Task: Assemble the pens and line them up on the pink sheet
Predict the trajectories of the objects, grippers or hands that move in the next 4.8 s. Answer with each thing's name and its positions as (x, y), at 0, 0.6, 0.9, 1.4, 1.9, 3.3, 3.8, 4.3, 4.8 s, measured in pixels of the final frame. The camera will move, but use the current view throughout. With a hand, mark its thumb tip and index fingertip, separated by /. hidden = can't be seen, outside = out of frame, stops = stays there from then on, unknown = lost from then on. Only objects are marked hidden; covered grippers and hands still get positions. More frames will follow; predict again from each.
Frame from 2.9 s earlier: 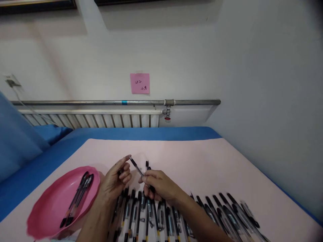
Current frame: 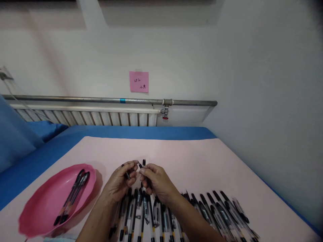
clear pen barrel with black grip: (147, 177) (157, 172) (160, 166) (151, 173) hidden hidden (148, 172) stops
black ink refill: hidden (127, 168) (137, 175) (141, 179) (146, 183) hidden (150, 175) stops
clear pen cap with black clip: (127, 174) (109, 169) (120, 172) (123, 173) (129, 177) (134, 179) (135, 179) (152, 167) (152, 170)
left hand: (135, 163)/(137, 162) (116, 157)/(116, 156) (127, 160)/(127, 160) (130, 161)/(130, 162) (138, 164)/(138, 166) (143, 168)/(144, 170) (140, 166)/(144, 167) (139, 162)/(140, 159) (121, 162)/(122, 160)
right hand: (141, 169)/(142, 174) (150, 174)/(151, 174) (155, 163)/(156, 168) (152, 163)/(152, 165) (144, 176)/(142, 176) (149, 173)/(149, 175) (153, 170)/(152, 174) (151, 171)/(150, 168) (156, 169)/(154, 167)

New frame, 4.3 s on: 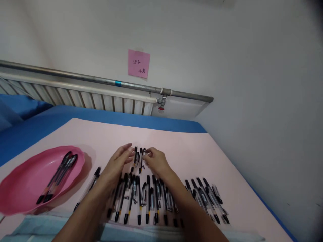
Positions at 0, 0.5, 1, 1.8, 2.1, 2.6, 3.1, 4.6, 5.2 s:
clear pen barrel with black grip: (62, 177) (62, 177) (80, 170) (114, 157) (126, 162) (131, 163) (131, 165) (131, 161) (133, 160)
clear pen cap with black clip: hidden hidden hidden (108, 137) (116, 145) (106, 158) (109, 160) (108, 160) (99, 155)
left hand: (132, 147)/(133, 145) (113, 147)/(114, 145) (76, 158)/(76, 156) (111, 142)/(108, 141) (114, 143)/(116, 140) (116, 144)/(119, 141) (118, 145)/(121, 144) (116, 143)/(119, 141) (105, 140)/(107, 139)
right hand: (143, 157)/(142, 154) (148, 155)/(146, 153) (147, 156)/(145, 155) (124, 165)/(120, 163) (128, 169)/(127, 174) (130, 166)/(129, 169) (129, 167)/(133, 167) (131, 159)/(131, 162) (130, 161)/(133, 166)

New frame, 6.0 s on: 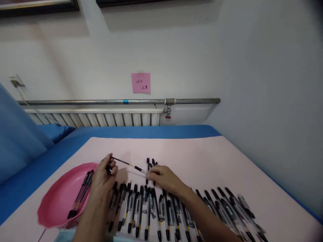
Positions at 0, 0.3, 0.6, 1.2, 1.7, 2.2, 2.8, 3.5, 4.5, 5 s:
clear pen barrel with black grip: (148, 175) (152, 164) (163, 164) (164, 169) (160, 172) stops
black ink refill: (125, 163) (143, 175) (144, 178) (148, 182) (151, 182) (161, 173) stops
clear pen cap with black clip: (108, 169) (128, 174) (130, 175) (132, 177) (132, 179) (136, 180) (140, 181) (139, 182) (163, 165) (162, 168)
left hand: (113, 154)/(112, 155) (131, 158)/(130, 159) (137, 161)/(137, 163) (140, 163)/(140, 165) (141, 163)/(140, 167) (145, 167)/(145, 164) (147, 172)/(149, 166) (146, 170)/(148, 166) (136, 159)/(139, 159) (110, 158)/(109, 154)
right hand: (149, 174)/(150, 178) (154, 166)/(151, 167) (162, 163)/(161, 166) (163, 168)/(164, 167) (162, 168)/(160, 168) (158, 171)/(157, 173) (155, 169)/(151, 168) (166, 175)/(165, 178) (166, 165)/(166, 166) (165, 167)/(164, 169)

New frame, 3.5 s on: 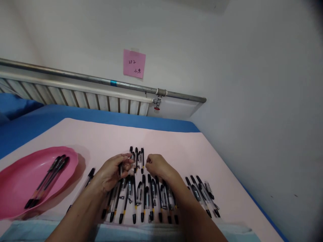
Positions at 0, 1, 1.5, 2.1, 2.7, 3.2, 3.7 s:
clear pen cap with black clip: (120, 169) (147, 153) stops
clear pen barrel with black grip: hidden hidden hidden hidden (114, 161) (127, 162) (128, 147)
left hand: (129, 157)/(131, 154) (119, 146)/(123, 146) (88, 143)/(88, 139) (66, 161)/(56, 163) (92, 142)/(90, 139) (103, 147)/(101, 144) (96, 148)/(97, 147)
right hand: (149, 163)/(147, 166) (150, 154)/(149, 155) (149, 155)/(147, 158) (148, 155)/(146, 158) (129, 162)/(124, 165) (130, 164)/(126, 165) (125, 156)/(122, 155)

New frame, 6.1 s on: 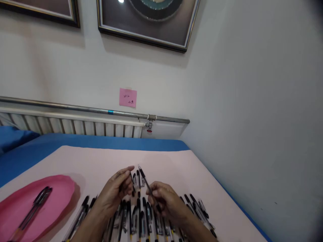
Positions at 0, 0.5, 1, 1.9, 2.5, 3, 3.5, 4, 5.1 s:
clear pen barrel with black grip: (149, 188) (155, 189) (148, 191) (142, 185) (146, 184) (146, 184) (145, 187) (153, 176) (145, 181)
black ink refill: hidden hidden hidden hidden hidden hidden (125, 173) (128, 176) (136, 184)
clear pen cap with black clip: (132, 180) (142, 180) (134, 184) (128, 181) (121, 178) (125, 182) (112, 176) (112, 177) (125, 183)
left hand: (130, 170)/(133, 170) (148, 169)/(148, 169) (141, 174)/(142, 175) (134, 170)/(135, 170) (124, 167)/(124, 167) (133, 172)/(132, 171) (120, 165)/(116, 167) (119, 167)/(115, 168) (132, 171)/(130, 173)
right hand: (154, 193)/(148, 192) (158, 195)/(156, 196) (148, 193)/(148, 195) (142, 182)/(141, 187) (145, 184)/(146, 188) (144, 185)/(145, 187) (146, 185)/(146, 188) (154, 174)/(153, 177) (139, 183)/(136, 183)

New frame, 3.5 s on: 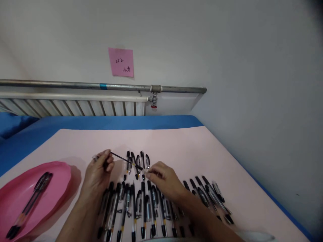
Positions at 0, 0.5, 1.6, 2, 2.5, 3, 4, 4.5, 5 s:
clear pen barrel with black grip: (148, 173) (159, 159) (148, 165) stops
black ink refill: (124, 159) (127, 162) (138, 170) (156, 162) (153, 163) (149, 165) stops
clear pen cap with black clip: (105, 165) (107, 165) (124, 171) (126, 173) (131, 177) (132, 178) (154, 159) stops
capped black gel pen: (32, 204) (32, 204) (32, 204) (32, 204) (32, 204) (32, 204) (32, 204) (32, 204) (34, 197)
left hand: (114, 151)/(111, 153) (114, 153)/(110, 154) (131, 157)/(129, 159) (132, 160)/(134, 159) (139, 164)/(143, 161) (140, 164)/(143, 165) (125, 154)/(128, 153) (119, 156)/(121, 155) (42, 187)/(26, 202)
right hand: (149, 172)/(149, 175) (159, 157)/(158, 160) (141, 171)/(138, 170) (155, 160)/(153, 159) (144, 173)/(138, 172) (157, 166)/(154, 168) (155, 158)/(156, 158) (153, 160)/(153, 162) (156, 162)/(156, 164)

